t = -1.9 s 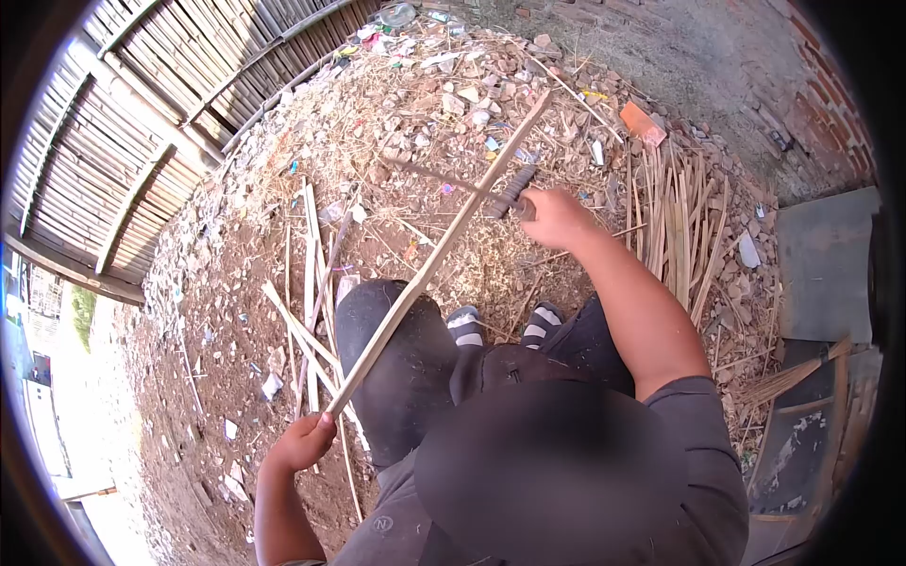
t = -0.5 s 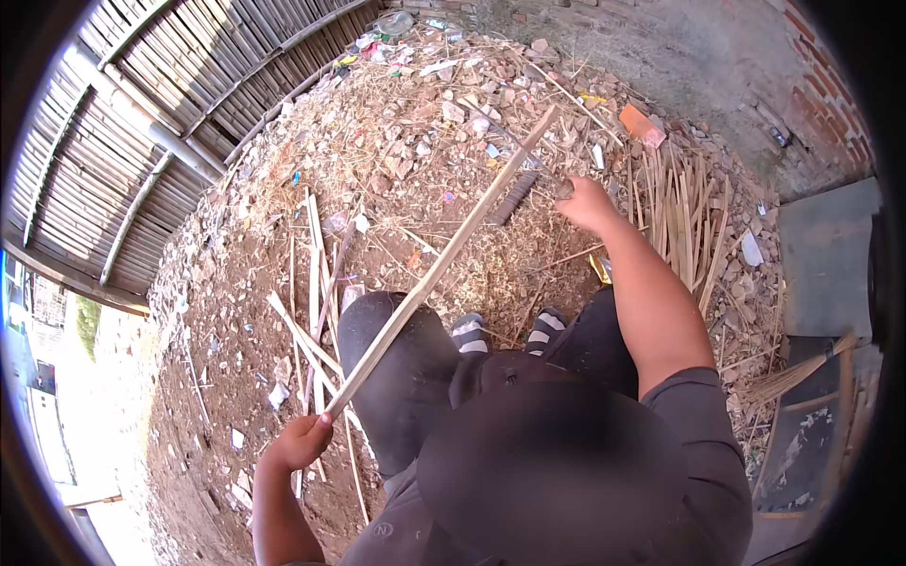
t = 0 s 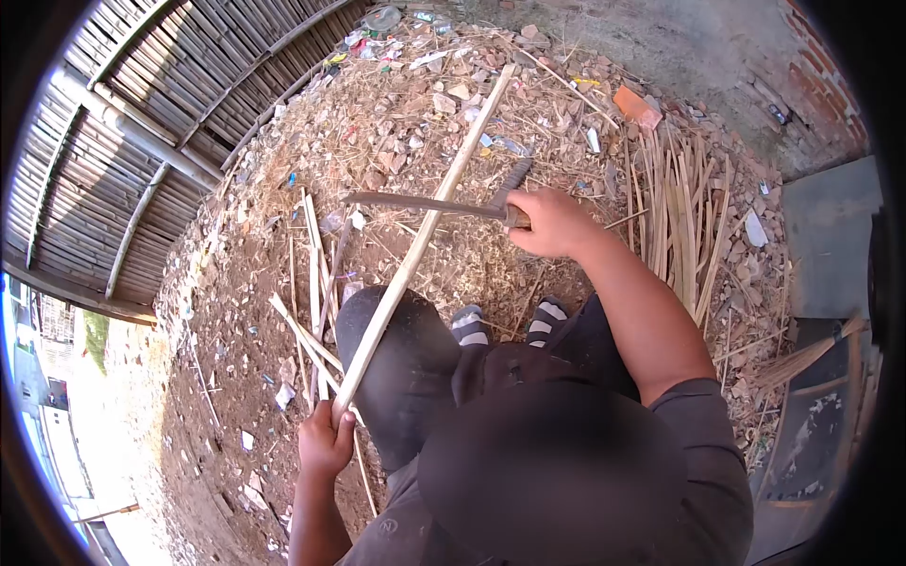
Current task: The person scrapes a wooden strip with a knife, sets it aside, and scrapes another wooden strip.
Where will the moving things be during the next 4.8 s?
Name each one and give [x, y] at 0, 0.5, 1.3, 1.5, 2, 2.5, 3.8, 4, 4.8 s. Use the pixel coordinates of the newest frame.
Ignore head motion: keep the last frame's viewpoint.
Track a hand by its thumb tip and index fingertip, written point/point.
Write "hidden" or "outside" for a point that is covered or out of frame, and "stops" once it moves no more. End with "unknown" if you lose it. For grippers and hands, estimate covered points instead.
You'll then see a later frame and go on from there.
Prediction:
long bamboo strip: [402, 279] [398, 295] [398, 308] [401, 299] [398, 301] [408, 299] [395, 304] [390, 315] [382, 318]
long-bladed knife: [442, 207] [423, 244] [428, 247] [439, 215] [426, 252] [444, 210] [481, 158] [449, 157] [419, 202]
right hand: [513, 229]/[516, 211] [497, 252]/[494, 239] [502, 251]/[501, 240] [500, 236]/[499, 223] [502, 249]/[499, 239] [510, 236]/[509, 222] [526, 207]/[535, 187] [515, 216]/[523, 190] [490, 231]/[498, 210]

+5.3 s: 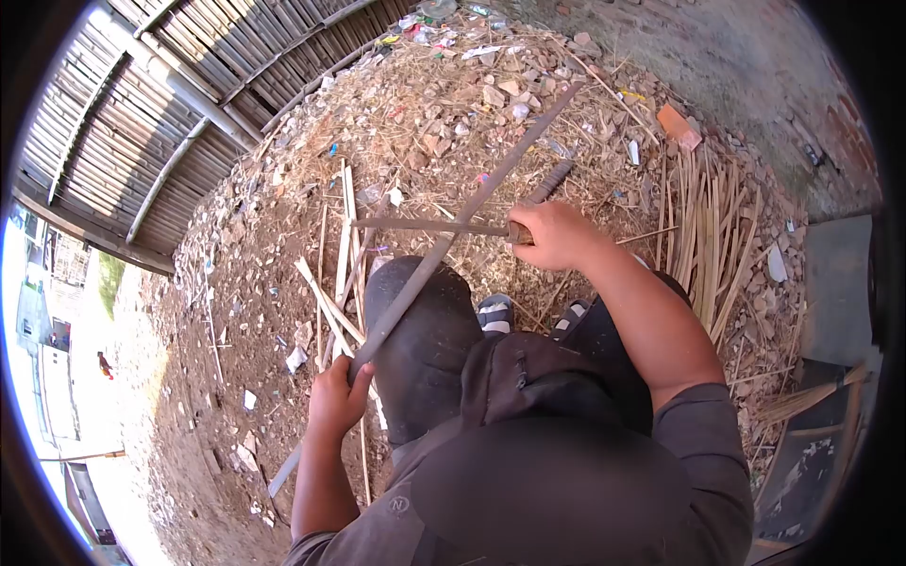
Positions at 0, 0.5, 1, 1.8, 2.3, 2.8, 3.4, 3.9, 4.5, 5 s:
long bamboo strip: [420, 277] [426, 268] [431, 271] [443, 279] [438, 277] [437, 281] [439, 282] [434, 280] [438, 274] [434, 269]
long-bladed knife: [444, 226] [455, 194] [445, 216] [462, 227] [488, 181] [473, 229] [457, 233] [452, 235] [447, 265] [480, 181]
left hand: [368, 365]/[352, 375] [377, 365]/[366, 379] [374, 366]/[370, 386] [381, 361]/[380, 391] [380, 359]/[378, 390] [377, 359]/[370, 379] [389, 365]/[363, 371] [390, 359]/[366, 365] stops
right hand: [517, 248]/[524, 230] [518, 233]/[522, 219] [517, 241]/[519, 225] [537, 246]/[532, 229] [544, 220]/[548, 209] [537, 244]/[541, 229] [530, 253]/[534, 237] [519, 251]/[526, 243] [519, 251]/[523, 237] [533, 224]/[536, 214]

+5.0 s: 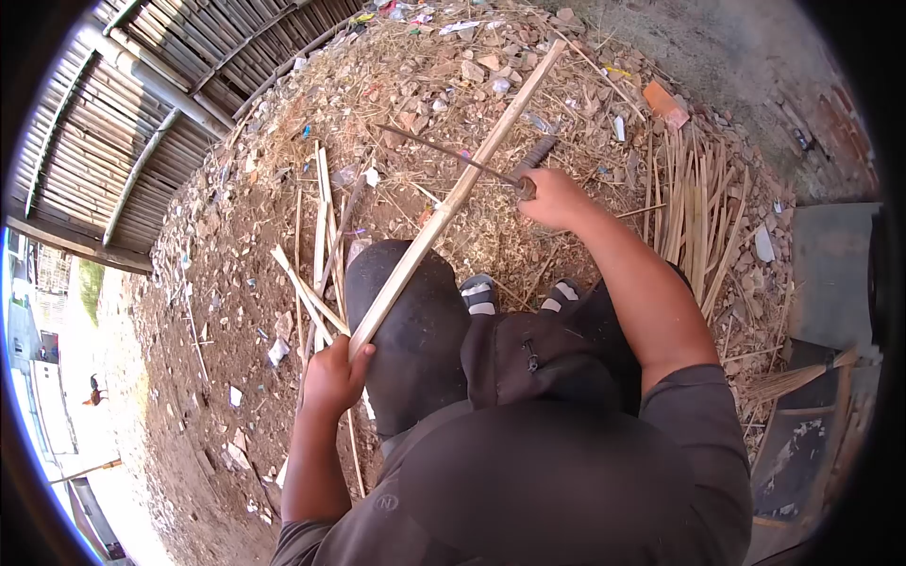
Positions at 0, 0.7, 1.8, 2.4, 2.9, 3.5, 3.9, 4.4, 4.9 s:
long bamboo strip: [415, 255] [414, 257] [414, 251] [418, 257] [417, 253] [423, 258] [434, 264] stops
long-bladed knife: [462, 158] [430, 197] [438, 202] [509, 117] [497, 131] [456, 197] [448, 220] [484, 153] [452, 221]
left hand: [370, 348]/[347, 358] [367, 353]/[343, 362] [365, 357]/[342, 365] [364, 370]/[342, 372] [361, 369]/[351, 358] [365, 361]/[355, 367] stops
right hand: [520, 203]/[523, 192] [509, 222]/[515, 213] [519, 224]/[521, 212] [555, 181]/[556, 165] [544, 194]/[555, 170] [522, 229]/[533, 213] [523, 235]/[530, 223] [539, 202]/[544, 193] [529, 240]/[532, 226]

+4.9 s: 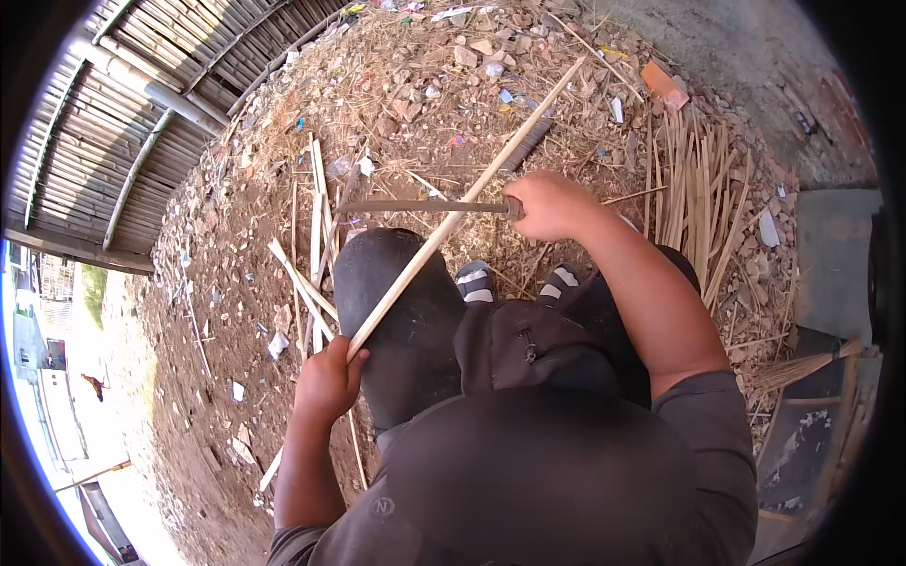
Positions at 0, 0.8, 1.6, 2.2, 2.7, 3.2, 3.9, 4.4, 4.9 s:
long-bladed knife: [439, 207] [472, 143] [422, 200] [474, 136] [451, 190] [442, 183] [454, 172] [511, 85] [629, 36]
left hand: [362, 351]/[347, 355] [362, 348]/[347, 352] [357, 345]/[350, 354] [360, 346]/[347, 353] [359, 347]/[347, 357] [369, 351]/[351, 350] [366, 348]/[346, 354] [366, 353]/[352, 358] [352, 368]/[349, 370]
right hand: [520, 224]/[523, 209] [528, 195]/[533, 186] [504, 224]/[504, 213] [538, 182]/[537, 173] [522, 202]/[540, 181] [533, 211]/[530, 194] [532, 203]/[532, 191] [548, 167]/[559, 156] [606, 93]/[611, 108]

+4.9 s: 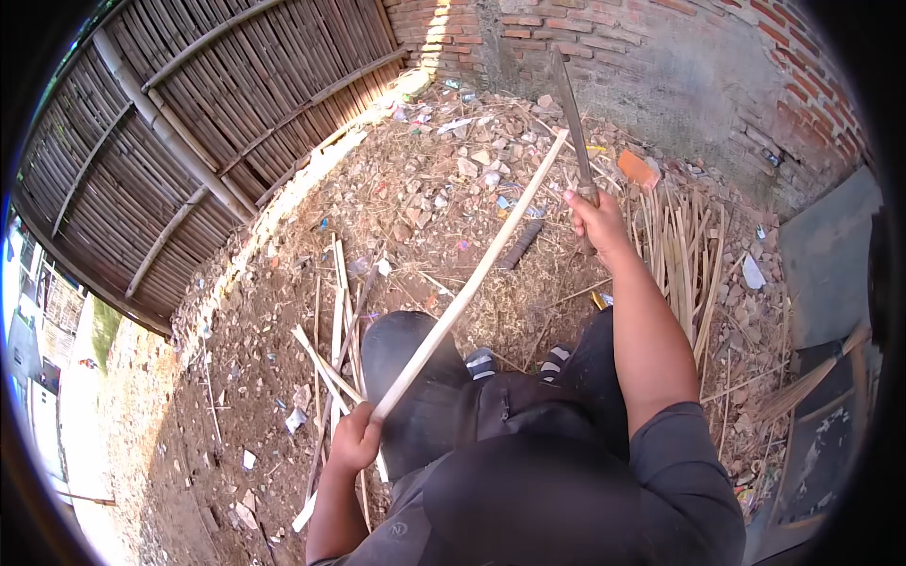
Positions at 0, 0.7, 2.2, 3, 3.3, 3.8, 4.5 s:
long bamboo strip: [446, 321] [412, 315] [422, 324] [428, 327] [424, 324] [432, 324] [424, 319]
long-bladed knife: [579, 144] [465, 219] [441, 261] [444, 289] [450, 271] [450, 282] [451, 260]
left hand: [378, 417]/[375, 420] [371, 419]/[361, 419] [372, 411]/[361, 422] [371, 411]/[358, 420] [371, 407]/[358, 417] [371, 407]/[358, 417] [367, 399]/[360, 415]
right hand: [565, 193]/[572, 204] [528, 254]/[534, 239] [499, 290]/[502, 281] [513, 292]/[511, 282] [514, 289]/[512, 281] [516, 291]/[516, 283] [507, 282]/[499, 268]

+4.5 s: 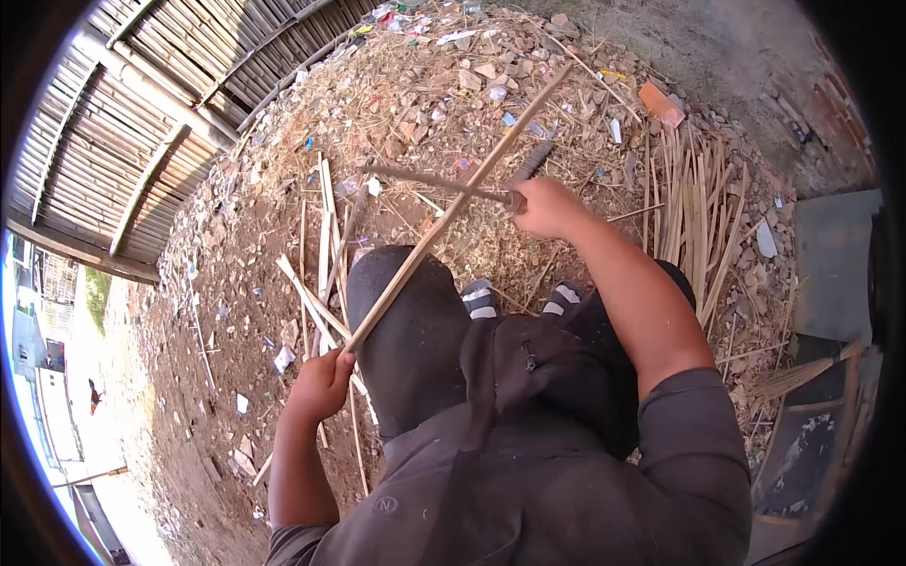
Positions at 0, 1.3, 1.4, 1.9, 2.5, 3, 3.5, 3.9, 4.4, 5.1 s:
long bamboo strip: [416, 256] [418, 259] [420, 260] [410, 272] [415, 270] [410, 262] [415, 263] [417, 263] [406, 272] [407, 266]
long-bladed knife: [450, 184] [465, 188] [450, 227] [479, 169] [503, 159] [483, 149] [466, 188] [483, 171] [494, 159] [463, 178]
left hand: [351, 355]/[344, 371] [343, 363]/[334, 375] [345, 364]/[336, 377] [351, 370]/[334, 375] [352, 371]/[334, 375] [345, 370]/[333, 378] [346, 383]/[333, 393] [343, 376]/[329, 387] [335, 384]/[324, 395] [338, 381]/[328, 391]
right hand: [517, 215]/[507, 197] [544, 218]/[543, 206] [536, 226]/[533, 214] [538, 212]/[536, 200] [542, 203]/[539, 195] [543, 200]/[545, 193] [537, 229]/[528, 219] [548, 209]/[546, 203] [560, 204]/[559, 194] [538, 213]/[535, 201]

